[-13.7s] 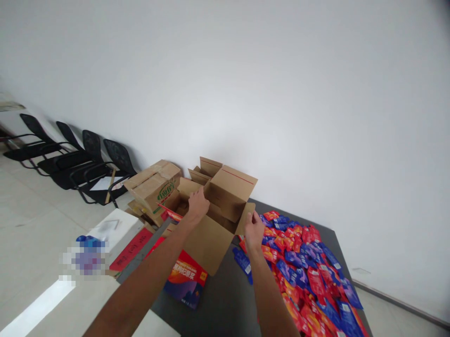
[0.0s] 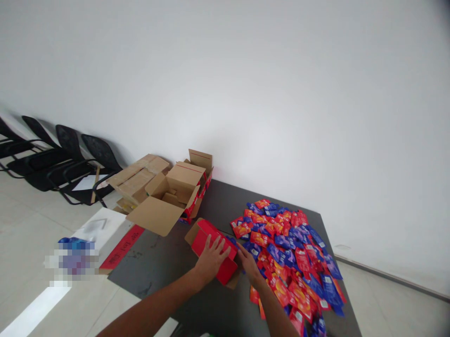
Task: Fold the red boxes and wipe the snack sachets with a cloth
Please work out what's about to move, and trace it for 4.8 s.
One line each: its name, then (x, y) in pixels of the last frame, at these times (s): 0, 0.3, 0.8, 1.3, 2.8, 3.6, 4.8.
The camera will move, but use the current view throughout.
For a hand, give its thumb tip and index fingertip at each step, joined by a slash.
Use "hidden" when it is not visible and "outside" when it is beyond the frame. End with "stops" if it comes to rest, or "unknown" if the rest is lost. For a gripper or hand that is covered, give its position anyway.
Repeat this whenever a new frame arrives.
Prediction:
red printed cardboard box: (214, 252) (203, 253) (187, 244) (182, 241) (161, 234) stops
pile of red and blue sachets: (287, 257) (287, 257) (287, 257) (287, 257) (287, 257) (287, 257) (299, 255)
left hand: (224, 259)/(232, 248) (216, 258)/(220, 246) (201, 246)/(207, 231) (207, 252)/(211, 235) (184, 252)/(189, 241) (214, 259)/(219, 246) (278, 305)/(279, 268)
right hand: (238, 248)/(236, 243) (226, 244)/(225, 238) unknown

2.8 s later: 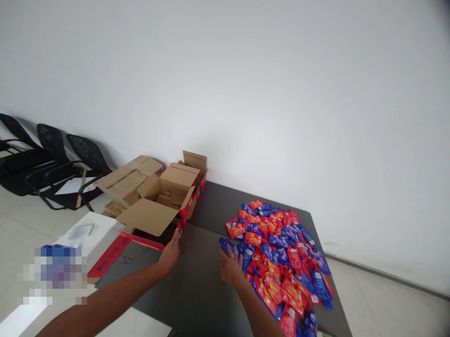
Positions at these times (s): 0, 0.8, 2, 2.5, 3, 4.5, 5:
pile of red and blue sachets: (276, 257) (276, 257) (284, 252) (280, 254) (279, 257) (267, 249) (266, 249)
left hand: (178, 254)/(183, 243) (209, 260)/(213, 247) (272, 302)/(272, 266) (267, 298)/(271, 267) (260, 294)/(266, 267) (236, 271)/(247, 250) (235, 268)/(244, 248)
right hand: (222, 267)/(221, 250) (238, 277)/(239, 258) (289, 289)/(301, 276) unknown

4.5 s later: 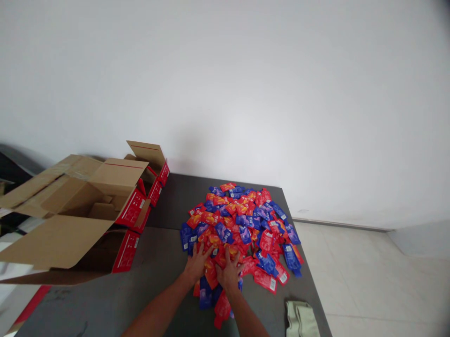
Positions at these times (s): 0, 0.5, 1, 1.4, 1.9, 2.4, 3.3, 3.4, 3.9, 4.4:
pile of red and blue sachets: (238, 236) (237, 236) (236, 237) (236, 237) (236, 246) stops
left hand: (201, 271)/(213, 245) (199, 269)/(209, 244) (198, 292)/(206, 251) (205, 295)/(210, 253) (204, 300)/(208, 258) (202, 303)/(204, 265) (203, 308)/(203, 273) (204, 310)/(203, 275) unknown

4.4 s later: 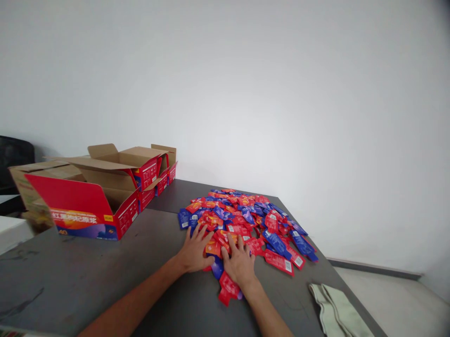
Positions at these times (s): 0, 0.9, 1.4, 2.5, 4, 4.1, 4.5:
pale green cloth: (339, 312) (345, 323) (314, 297) (219, 228) (222, 237) stops
left hand: (214, 261)/(214, 232) (301, 296)/(299, 276) (278, 277)/(276, 267) unknown
right hand: (224, 247)/(231, 234) (322, 305)/(333, 292) (313, 295)/(306, 280) (217, 236)/(213, 227) (228, 243)/(223, 223) (230, 244)/(222, 224) (233, 242)/(223, 223)

